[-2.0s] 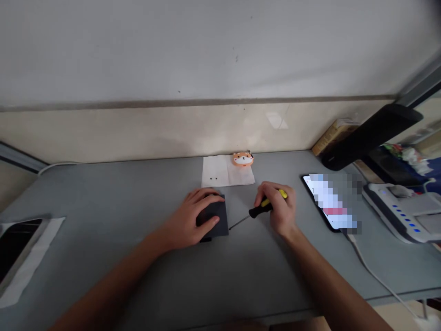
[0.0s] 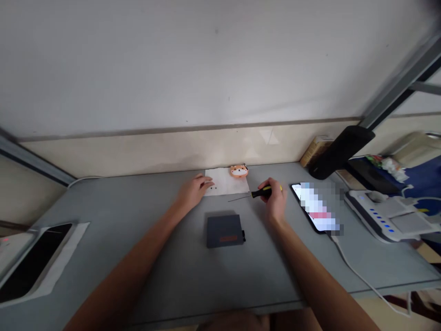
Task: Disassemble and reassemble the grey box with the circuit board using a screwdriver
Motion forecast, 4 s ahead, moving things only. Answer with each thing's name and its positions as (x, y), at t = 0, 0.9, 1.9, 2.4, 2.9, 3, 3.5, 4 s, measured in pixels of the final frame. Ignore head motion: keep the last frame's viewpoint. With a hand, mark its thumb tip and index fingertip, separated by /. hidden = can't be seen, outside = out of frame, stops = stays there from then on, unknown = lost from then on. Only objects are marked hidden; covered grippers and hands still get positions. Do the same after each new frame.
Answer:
black and yellow screwdriver: (258, 193) (259, 203) (260, 203) (275, 199) (266, 206) (266, 206) (239, 208) (239, 207)
grey box cover with red label: (225, 231) (233, 215) (251, 210) (263, 206) (260, 207) (271, 202) stops
grey box base tray: hidden (211, 220) (223, 222) (229, 222) (222, 219) stops
green circuit board: hidden hidden (233, 214) (233, 214) (228, 205) (227, 204) (224, 228) (231, 242)
left hand: (210, 182)/(212, 183) (225, 231)/(227, 202) (222, 221)/(223, 211) (225, 214)/(225, 213) (214, 201)/(217, 200) (210, 199)/(213, 198) (211, 215)/(211, 216) (214, 239)/(212, 241)
right hand: (269, 178)/(260, 189) (268, 192)/(257, 208) (266, 183)/(258, 203) (280, 180)/(273, 198) (267, 184)/(264, 204) (268, 183)/(265, 203) (241, 188)/(236, 207) (243, 185)/(239, 205)

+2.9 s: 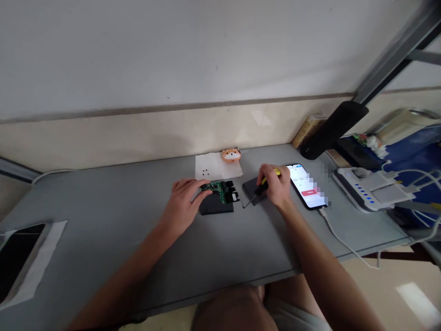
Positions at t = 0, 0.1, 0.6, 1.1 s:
black and yellow screwdriver: (262, 188) (262, 188) (233, 192) (234, 192)
grey box cover with red label: (256, 189) (267, 184) stops
green circuit board: (222, 190) (221, 189) (219, 214) (227, 226)
left hand: (207, 188)/(210, 186) (203, 185)/(206, 184) (204, 202)/(205, 203) (209, 225)/(207, 227)
right hand: (263, 165)/(259, 187) (263, 165)/(260, 186) (235, 172)/(231, 191) (237, 168)/(233, 190)

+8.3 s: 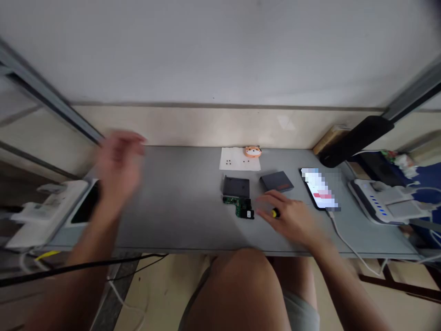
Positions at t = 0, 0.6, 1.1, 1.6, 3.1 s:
black and yellow screwdriver: (278, 212) (271, 185) (261, 177) (258, 178) (261, 176)
grey box cover with red label: (276, 182) (260, 177) (255, 179) stops
left hand: (196, 174)/(202, 174) (223, 175)/(224, 180) (222, 173)/(226, 175) (244, 208)/(242, 200) (221, 174)/(225, 172)
right hand: (257, 210)/(254, 201) (256, 184)/(258, 175) (253, 171)/(251, 173) (250, 170)/(248, 172) (255, 169)/(253, 172)

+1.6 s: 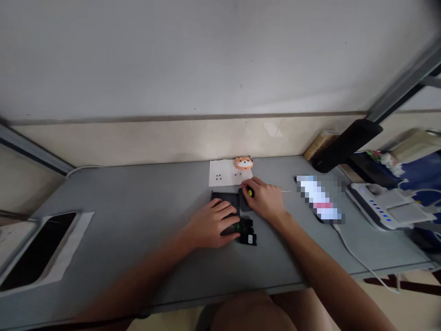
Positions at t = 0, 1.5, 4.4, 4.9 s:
black and yellow screwdriver: (253, 193) (257, 190) hidden (268, 236)
left hand: (241, 234)/(238, 223) (211, 194)/(215, 190) (215, 201)/(216, 195) (213, 201)/(216, 193)

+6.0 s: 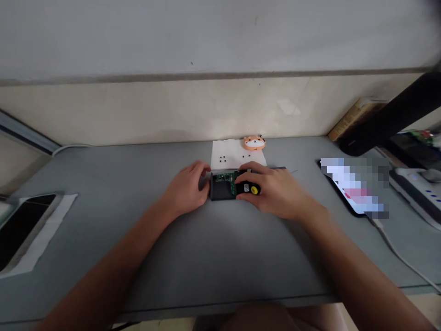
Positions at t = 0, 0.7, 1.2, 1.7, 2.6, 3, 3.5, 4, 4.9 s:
black and yellow screwdriver: (257, 188) (257, 190) (315, 156) (277, 156) (285, 159) (278, 172) (274, 175) (269, 166) (265, 169)
green circuit board: (236, 182) (235, 185) (237, 187) (237, 190) stops
small black board screw: (249, 155) (249, 155) (249, 155) (249, 155) (244, 160) (233, 181) (234, 185) hidden hidden
left hand: (207, 179)/(209, 175) (208, 181)/(211, 181) (234, 192)/(237, 172) (236, 200)/(239, 175) (236, 199)/(236, 180) (232, 185)/(231, 185) (231, 184)/(231, 189) (240, 203)/(238, 174) (239, 199)/(239, 177)
right hand: (238, 192)/(234, 183) (238, 196)/(235, 185) (337, 130)/(315, 128) (280, 142)/(271, 158) (309, 134)/(288, 156) (294, 145)/(281, 168) (286, 145)/(275, 169) (270, 147)/(274, 156) (262, 154)/(269, 161)

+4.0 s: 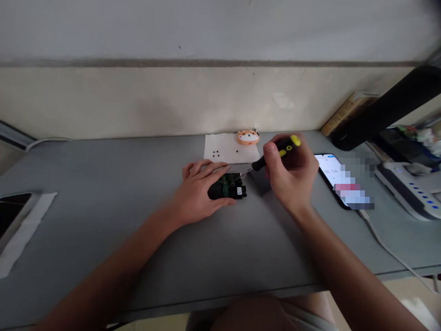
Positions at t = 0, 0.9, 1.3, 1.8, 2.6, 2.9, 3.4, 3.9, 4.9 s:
black and yellow screwdriver: (263, 161) (259, 163) (257, 166) (257, 167) (259, 169) (259, 170) (259, 170) (258, 171) (265, 170)
left hand: (234, 198)/(232, 169) (232, 195)/(233, 172) (232, 194)/(232, 172) (232, 195)/(232, 173) (231, 195)/(233, 174) (231, 195)/(233, 174) (231, 194)/(233, 175) (232, 195)/(233, 175) (225, 182)/(226, 184)
right hand: (264, 140)/(268, 150) (256, 148)/(263, 155) (252, 152)/(259, 157) (255, 155)/(260, 161) (261, 157)/(262, 163) (263, 159)/(264, 164) (265, 159)/(264, 164) (263, 162)/(263, 167) (280, 154)/(275, 162)

